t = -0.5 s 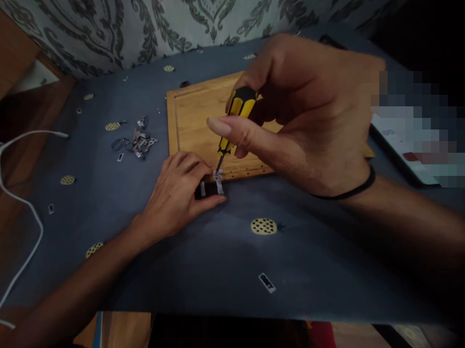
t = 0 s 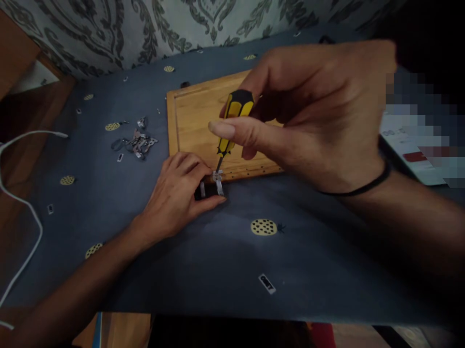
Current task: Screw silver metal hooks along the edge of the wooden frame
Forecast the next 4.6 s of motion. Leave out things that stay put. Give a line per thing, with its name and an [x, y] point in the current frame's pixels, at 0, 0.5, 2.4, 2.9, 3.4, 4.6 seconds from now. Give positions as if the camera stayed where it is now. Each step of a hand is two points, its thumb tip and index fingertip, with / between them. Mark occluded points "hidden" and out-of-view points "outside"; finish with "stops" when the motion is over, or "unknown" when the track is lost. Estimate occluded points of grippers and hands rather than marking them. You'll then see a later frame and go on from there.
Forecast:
yellow and black screwdriver: [228, 133] [230, 125] hidden [233, 127] [226, 133] [255, 104]

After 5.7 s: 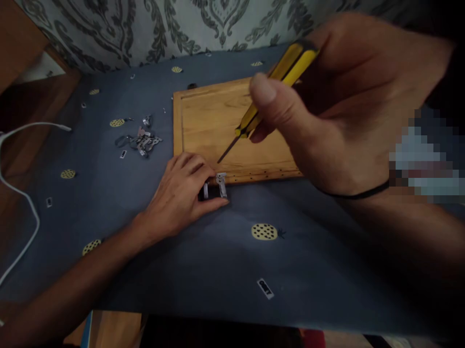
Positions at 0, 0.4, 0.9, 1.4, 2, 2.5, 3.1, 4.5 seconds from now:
yellow and black screwdriver: [257, 112] [249, 124] [231, 163] [278, 157] stops
left hand: [226, 199]/[215, 185] [224, 199]/[215, 183] [226, 199]/[214, 182] [225, 199]/[213, 181] [151, 145]/[151, 140] [127, 130]/[135, 135] [124, 113]/[126, 112] [171, 117]/[170, 115]
right hand: [233, 92]/[285, 114] [244, 115]/[261, 110] [238, 172]/[228, 168] [234, 184]/[225, 175] stops

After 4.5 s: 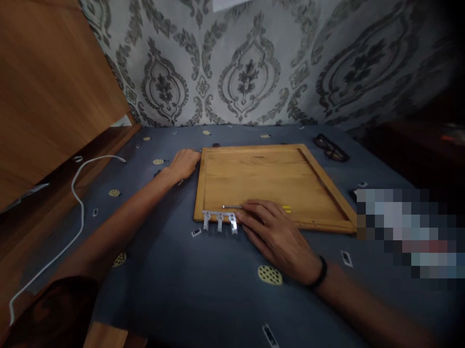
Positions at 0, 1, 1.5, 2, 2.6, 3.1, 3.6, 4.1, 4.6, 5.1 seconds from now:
yellow and black screwdriver: [251, 208] [251, 208] [251, 208] [251, 208] [251, 208] [251, 208] [251, 208] [251, 208] [251, 208] [263, 208]
left hand: [198, 162]/[198, 160] [232, 211]/[234, 214] [234, 214]/[238, 220] [238, 214]/[238, 221] [241, 216]/[240, 222] [235, 208]/[235, 211] [237, 238]/[227, 212] [237, 237]/[230, 216] [236, 237]/[228, 219] [234, 236]/[227, 219]
right hand: [245, 223]/[237, 215] [247, 222]/[239, 214] [249, 220]/[240, 214] [250, 219]/[240, 215] [251, 219]/[241, 215] [249, 219]/[240, 215] [246, 222]/[238, 215] [246, 222]/[239, 215] [247, 223]/[237, 214] [280, 210]/[278, 205]

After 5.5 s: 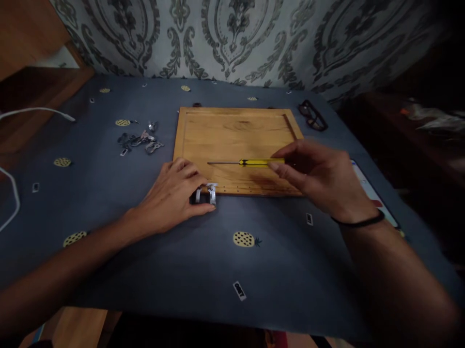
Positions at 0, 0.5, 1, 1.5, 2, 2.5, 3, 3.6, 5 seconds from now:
yellow and black screwdriver: [251, 162] [228, 137] [231, 142] [227, 147] [219, 152] [220, 147] [221, 148] [229, 148] [262, 139]
right hand: [265, 162]/[274, 161] [220, 125]/[233, 141] [231, 122]/[238, 144] [224, 128]/[233, 147] [203, 139]/[236, 156] [206, 142]/[220, 135] [206, 150]/[232, 142] [208, 157]/[229, 148] [232, 132]/[262, 143]

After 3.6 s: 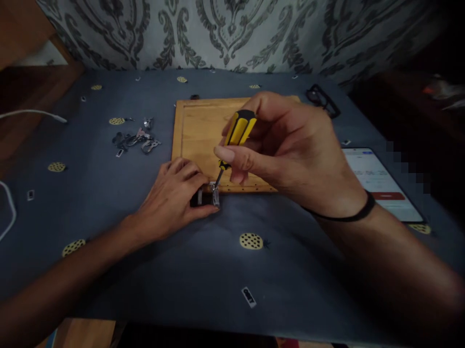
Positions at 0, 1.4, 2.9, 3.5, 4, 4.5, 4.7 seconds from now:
yellow and black screwdriver: [232, 147] [265, 136] [273, 136] [251, 144] [246, 149] hidden [275, 141]
right hand: [207, 159]/[231, 146] [236, 128]/[272, 137] [242, 108]/[276, 133] [226, 129]/[263, 145] [231, 144]/[240, 144] unknown

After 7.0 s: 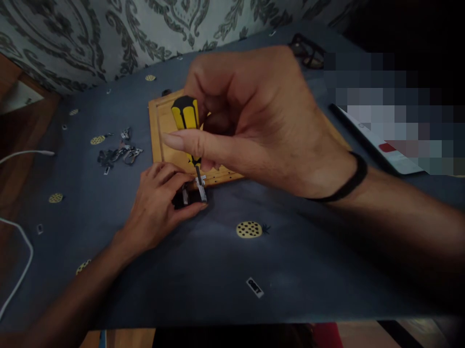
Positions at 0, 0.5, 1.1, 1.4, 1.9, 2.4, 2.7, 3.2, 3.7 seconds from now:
yellow and black screwdriver: [192, 139] [188, 141] [191, 147] [203, 124] [197, 138] [191, 139] [197, 144] [198, 144] [199, 137]
right hand: [157, 129]/[210, 127] [178, 143]/[166, 126] [154, 142]/[200, 137] unknown

